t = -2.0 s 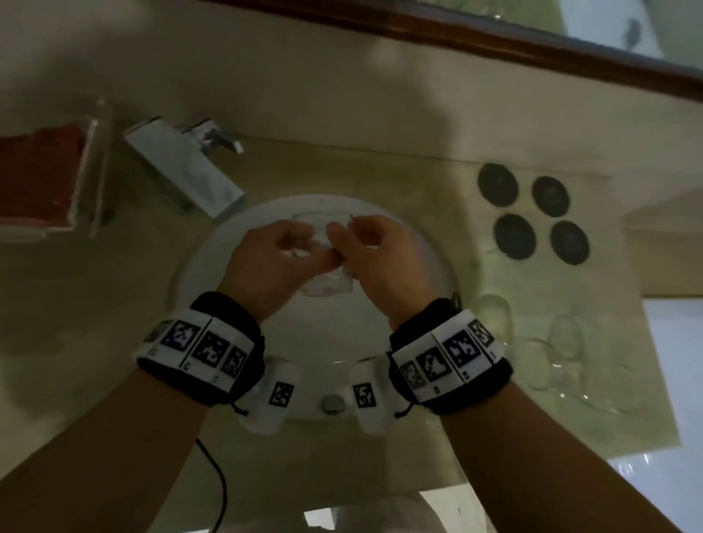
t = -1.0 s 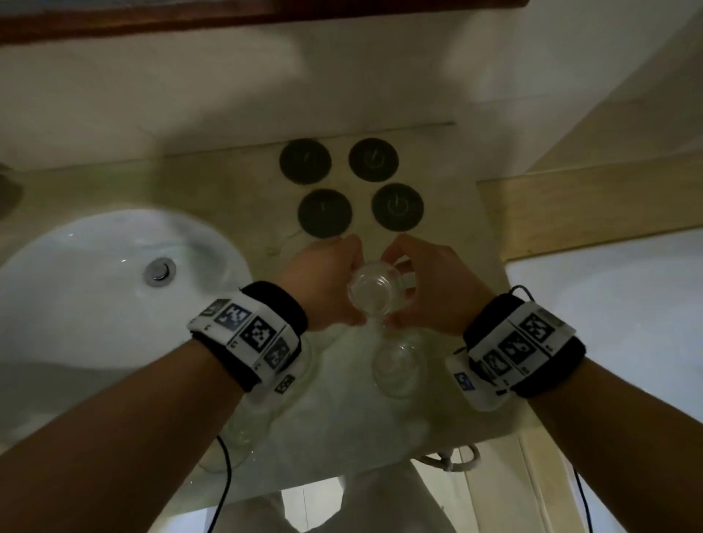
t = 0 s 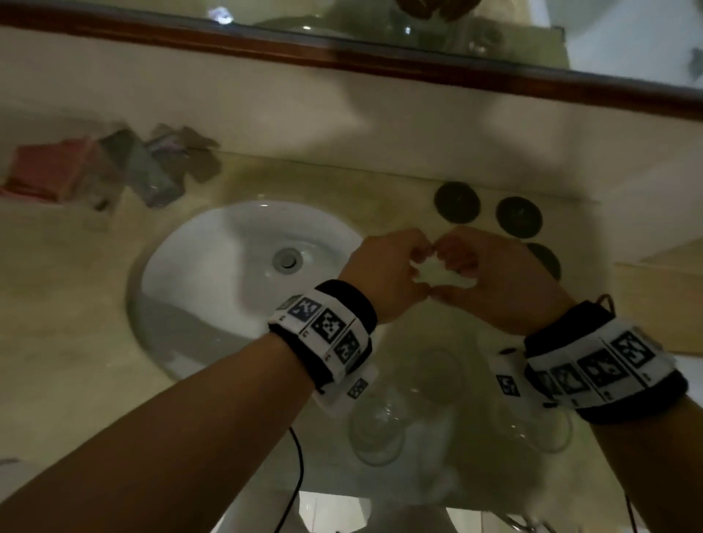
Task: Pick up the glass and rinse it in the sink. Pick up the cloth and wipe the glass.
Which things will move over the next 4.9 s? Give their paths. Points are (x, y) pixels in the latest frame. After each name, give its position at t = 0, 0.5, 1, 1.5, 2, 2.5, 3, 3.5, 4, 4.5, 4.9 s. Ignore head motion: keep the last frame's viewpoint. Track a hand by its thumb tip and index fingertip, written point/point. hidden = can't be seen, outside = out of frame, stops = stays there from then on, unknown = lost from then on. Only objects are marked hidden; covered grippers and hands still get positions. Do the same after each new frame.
red cloth: (46, 170) (46, 170) (41, 166) (47, 160) (52, 146) (275, 308) (318, 400) (275, 354) (225, 256) (198, 204) (215, 209)
clear drinking glass: (379, 429) (379, 429) hidden hidden hidden hidden (371, 418) (332, 384) (248, 244) (200, 185) (220, 190)
left hand: (429, 290)/(429, 257) (158, 220)/(160, 212) outside/(3, 179) outside outside (237, 301)/(249, 298) (302, 397)/(312, 402) (256, 347)/(268, 352) (196, 221)/(224, 220) (160, 156)/(201, 162) (168, 159)/(229, 174)
right hand: (425, 292)/(432, 251) (156, 239)/(167, 219) (16, 190)/(28, 171) (29, 195)/(34, 174) outside/(7, 123) (259, 303)/(270, 305) (349, 471)/(357, 387) (294, 425)/(334, 355) (195, 263)/(239, 203) (141, 197)/(179, 128) (167, 207)/(205, 139)

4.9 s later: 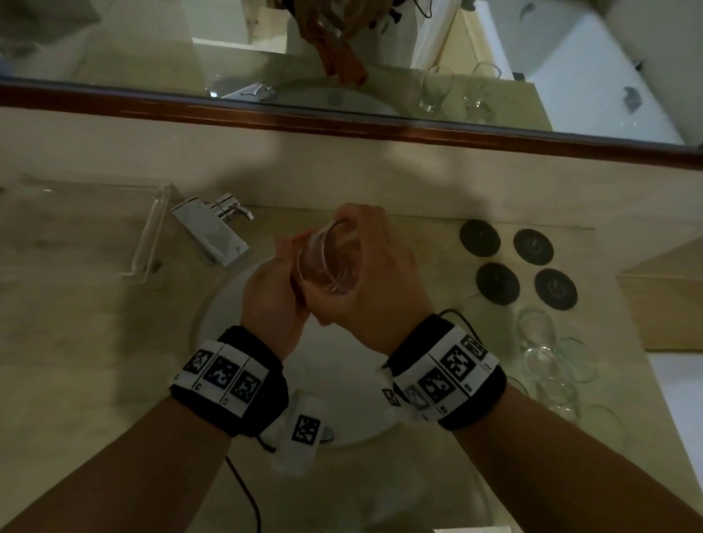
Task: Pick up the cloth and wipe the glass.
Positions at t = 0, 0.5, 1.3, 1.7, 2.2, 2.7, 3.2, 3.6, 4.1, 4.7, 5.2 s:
red cloth: (299, 269) (321, 282) (340, 252) (343, 252) (340, 250) (338, 256) (337, 259) (337, 259) (347, 255) stops
clear drinking glass: (330, 258) (354, 244) (384, 251) (377, 242) (373, 240) (370, 242) (370, 244) (370, 244) (380, 241) stops
left hand: (278, 234)/(323, 240) (288, 232)/(334, 240) (348, 255)/(350, 228) (357, 259)/(350, 216) (353, 259)/(341, 212) (350, 269)/(340, 216) (348, 263)/(334, 213) (349, 267)/(335, 216) (360, 266)/(355, 216) (362, 269)/(358, 218) (359, 263)/(354, 217)
right hand: (303, 282)/(336, 221) (323, 262)/(363, 207) (350, 285)/(390, 230) (367, 271)/(393, 215) (370, 269)/(392, 224) (378, 262)/(395, 216) (380, 270)/(394, 231) (382, 268)/(400, 222) (387, 271)/(404, 228) (375, 276)/(398, 226) (368, 278)/(393, 224)

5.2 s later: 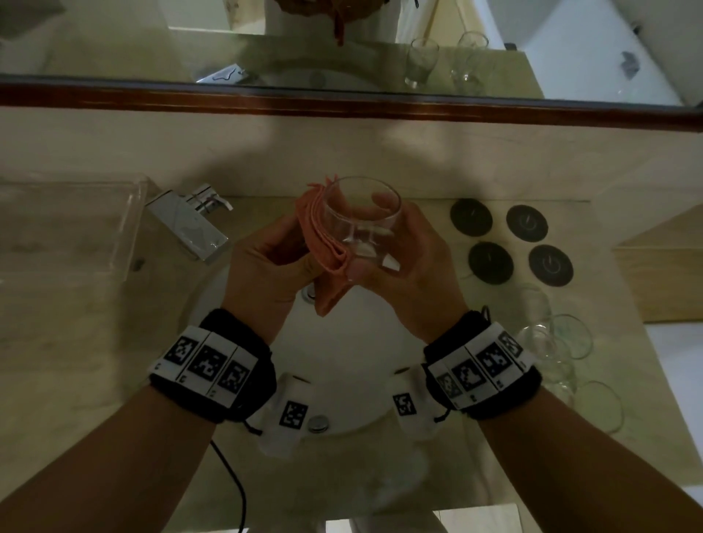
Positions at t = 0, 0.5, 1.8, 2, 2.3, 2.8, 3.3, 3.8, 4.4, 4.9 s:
red cloth: (323, 242) (330, 254) (341, 251) (337, 254) (336, 257) (334, 259) (336, 256) (337, 255) (335, 251) (322, 250)
clear drinking glass: (361, 223) (366, 247) (368, 241) (366, 238) (363, 248) (363, 252) (363, 245) (364, 245) (369, 235) (351, 237)
left hand: (331, 248)/(326, 200) (314, 224)/(341, 244) (342, 243)/(351, 232) (345, 242)/(347, 235) (337, 241)/(347, 244) (333, 239)/(345, 247) (333, 243)/(346, 242) (334, 237)/(348, 236) (332, 234)/(346, 233) (316, 229)/(335, 232)
right hand: (345, 263)/(371, 206) (355, 271)/(358, 217) (376, 227)/(368, 235) (360, 259)/(370, 228) (370, 231)/(360, 241) (369, 230)/(356, 244) (376, 219)/(356, 248) (373, 225)/(358, 245) (364, 249)/(373, 229) (351, 255)/(363, 237)

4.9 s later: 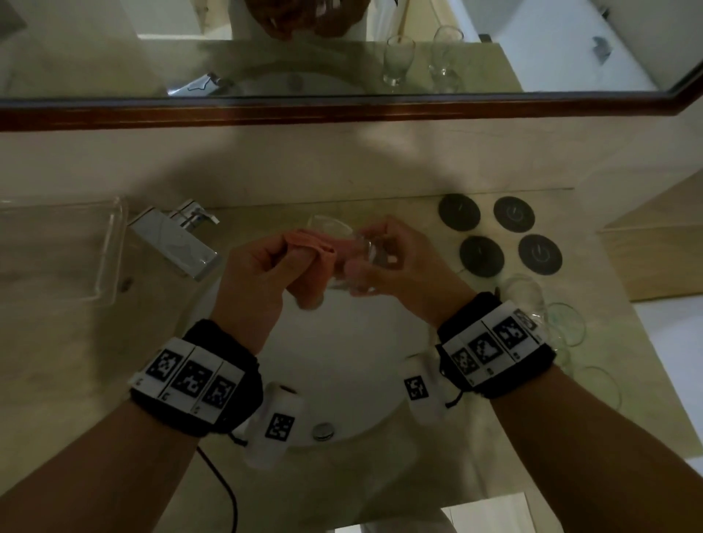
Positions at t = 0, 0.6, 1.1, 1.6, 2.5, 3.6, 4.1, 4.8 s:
red cloth: (314, 262) (292, 222) (318, 256) (379, 242) (415, 224) (399, 265) (357, 285) (343, 264)
clear drinking glass: (344, 248) (396, 242) (374, 237) (480, 203) (471, 197) stops
clear drinking glass: hidden hidden hidden hidden (510, 350) (481, 369) (391, 283) (379, 265)
left hand: (307, 241)/(327, 242) (245, 207)/(276, 195) (293, 226)/(324, 216) (358, 214)/(379, 213) (393, 203)/(409, 201) (389, 278)/(411, 237) (360, 250)/(390, 255) (387, 334)/(361, 235)
right hand: (344, 263)/(355, 244) (365, 273)/(395, 223) (333, 257)/(374, 207) (444, 225)/(475, 203) (457, 209)/(476, 189) (464, 396)/(470, 347) (374, 312)/(379, 256) (355, 291)/(374, 239)

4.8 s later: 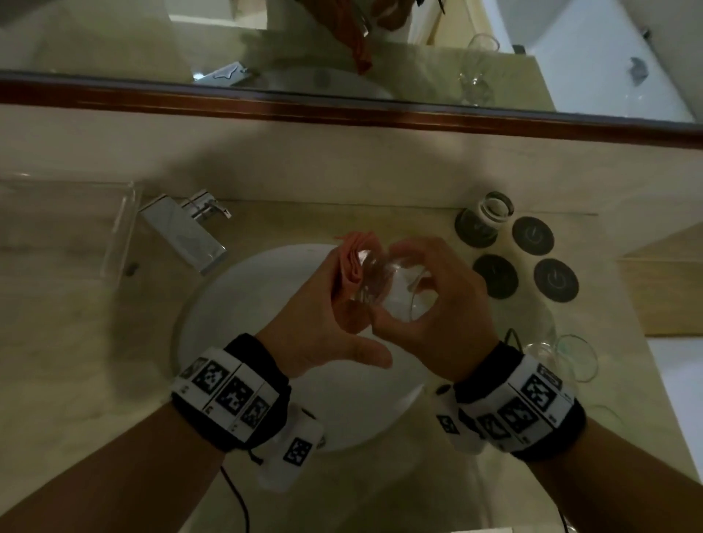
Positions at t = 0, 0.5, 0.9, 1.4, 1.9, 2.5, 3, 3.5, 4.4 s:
red cloth: (354, 277) (369, 268) (358, 265) (350, 257) (360, 255) (355, 246) (343, 253) (338, 254) (276, 243)
clear drinking glass: (393, 286) (412, 294) (407, 282) (402, 261) (397, 262) (387, 236) (377, 233) (372, 231) (300, 240)
left hand: (393, 357)/(375, 248) (419, 358)/(378, 234) (387, 344)/(368, 233) (356, 318)/(358, 219) (345, 314)/(370, 225) (368, 269)/(358, 212) (360, 262)/(358, 225) (350, 250)/(344, 221) (297, 277)/(291, 226)
right hand: (364, 307)/(389, 254) (384, 309)/(404, 257) (376, 300)/(397, 245) (374, 281)/(403, 228) (362, 298)/(383, 238) (384, 279)/(409, 222) (390, 256)/(405, 206) (386, 252)/(401, 217) (326, 265)/(361, 193)

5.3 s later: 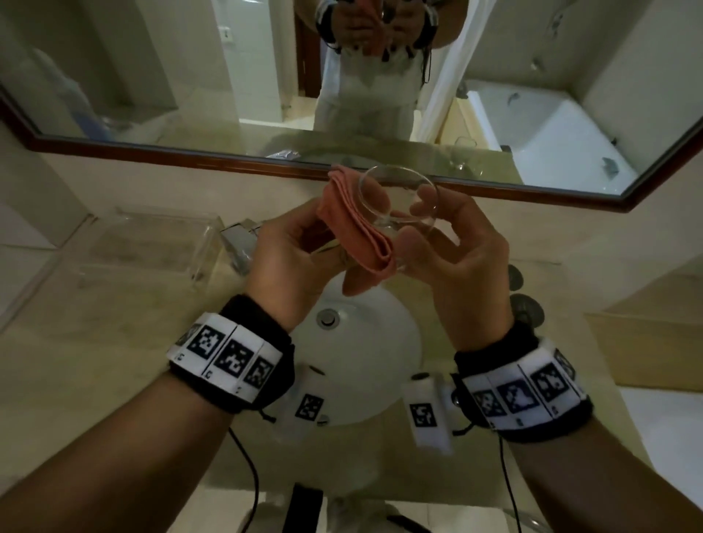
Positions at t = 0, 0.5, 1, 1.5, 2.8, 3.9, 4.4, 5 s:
red cloth: (356, 229) (363, 195) (347, 171) (322, 167) (341, 245) (346, 240) (347, 245) (339, 222)
clear drinking glass: (395, 214) (417, 180) (399, 152) (369, 150) (368, 246) (368, 241) (372, 250) (394, 239)
left hand: (369, 252)/(364, 219) (378, 221)/(373, 174) (362, 195)/(356, 150) (335, 182)/(333, 157) (343, 230)/(356, 237) (347, 228)/(359, 232) (350, 233)/(354, 247) (319, 207)/(338, 206)
right hand: (401, 226)/(415, 194) (426, 188)/(438, 151) (433, 153)/(423, 128) (409, 141)/(393, 128) (365, 269)/(369, 231) (377, 227)/(373, 229) (373, 230)/(369, 244) (378, 257)/(398, 228)

